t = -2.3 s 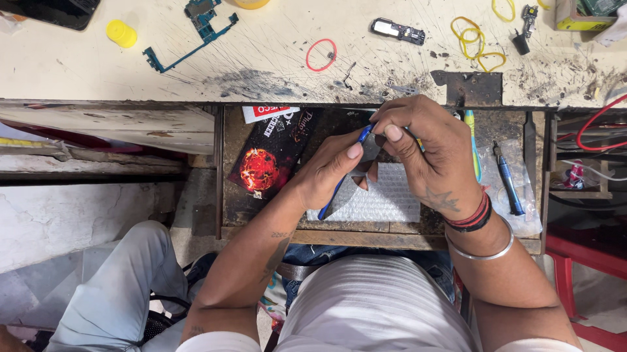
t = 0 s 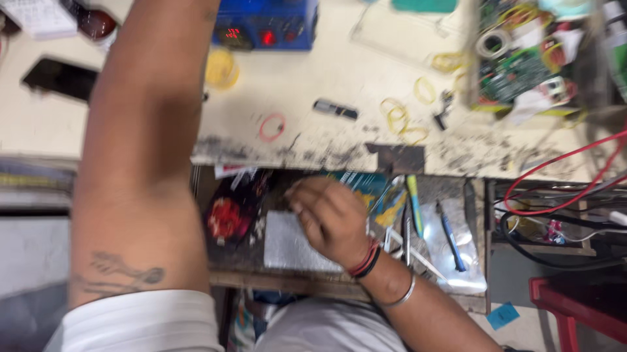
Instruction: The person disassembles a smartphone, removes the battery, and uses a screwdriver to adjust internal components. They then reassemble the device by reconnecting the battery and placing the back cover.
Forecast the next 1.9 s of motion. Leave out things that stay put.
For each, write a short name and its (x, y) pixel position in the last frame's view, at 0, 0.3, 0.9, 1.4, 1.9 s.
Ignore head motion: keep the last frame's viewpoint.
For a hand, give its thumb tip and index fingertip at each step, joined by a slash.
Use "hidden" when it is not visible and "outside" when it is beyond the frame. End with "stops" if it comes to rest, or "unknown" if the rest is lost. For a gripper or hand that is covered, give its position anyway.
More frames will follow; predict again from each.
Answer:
teal phone circuit board: (176, 109) (176, 109) (176, 109) (270, 167) (353, 167)
right hand: (297, 199)/(294, 193) (314, 185)/(313, 181) (323, 175)/(323, 173) (319, 196)/(325, 168) (371, 169)/(373, 153)

